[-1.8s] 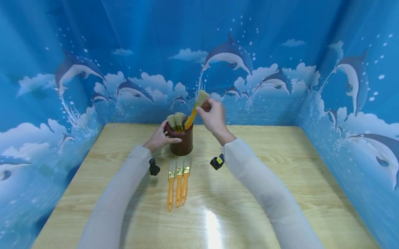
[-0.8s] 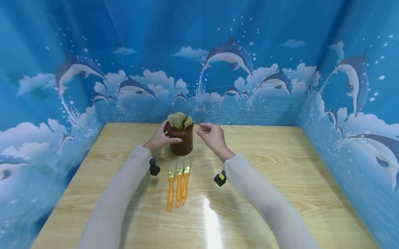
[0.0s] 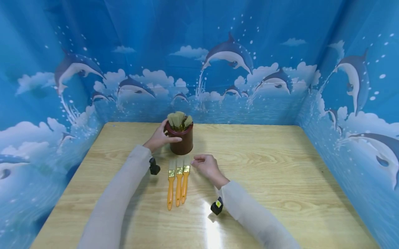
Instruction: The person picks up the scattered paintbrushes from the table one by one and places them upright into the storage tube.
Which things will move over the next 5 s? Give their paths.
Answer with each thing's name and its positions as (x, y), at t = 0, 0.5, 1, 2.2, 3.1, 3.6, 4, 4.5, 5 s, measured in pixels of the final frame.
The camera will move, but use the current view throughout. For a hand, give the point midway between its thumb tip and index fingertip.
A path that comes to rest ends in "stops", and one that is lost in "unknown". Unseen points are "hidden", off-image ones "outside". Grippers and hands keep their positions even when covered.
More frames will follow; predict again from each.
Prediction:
orange-handled paintbrush: (186, 179) (186, 179) (186, 180) (197, 175) (201, 132) (201, 116) (194, 112) (189, 119) hidden
right hand: (192, 160) (188, 168) (186, 173) (194, 171) (201, 127) (201, 112) (195, 107) (190, 113) (192, 130)

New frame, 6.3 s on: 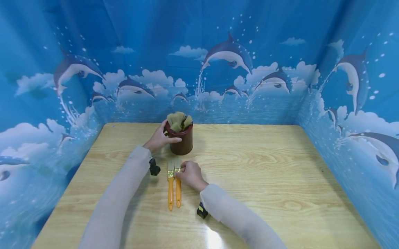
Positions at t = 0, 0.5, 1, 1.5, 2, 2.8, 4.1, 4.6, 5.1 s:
orange-handled paintbrush: (178, 183) (181, 183) (188, 183) (198, 172) (203, 155) (199, 128) (188, 121) hidden hidden
right hand: (177, 171) (179, 173) (186, 176) (194, 164) (198, 145) (198, 120) (188, 113) (187, 135) (179, 162)

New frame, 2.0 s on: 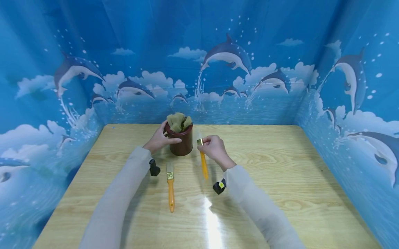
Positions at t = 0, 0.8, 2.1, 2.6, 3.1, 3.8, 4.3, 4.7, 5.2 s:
orange-handled paintbrush: (203, 156) (198, 128) (188, 121) hidden hidden hidden hidden hidden hidden
orange-handled paintbrush: (171, 187) (171, 187) (171, 187) (171, 187) (171, 187) (171, 187) (176, 185) (177, 186) (180, 186)
right hand: (198, 146) (198, 120) (188, 114) (186, 136) (179, 162) (170, 179) (173, 179) (175, 181) (177, 186)

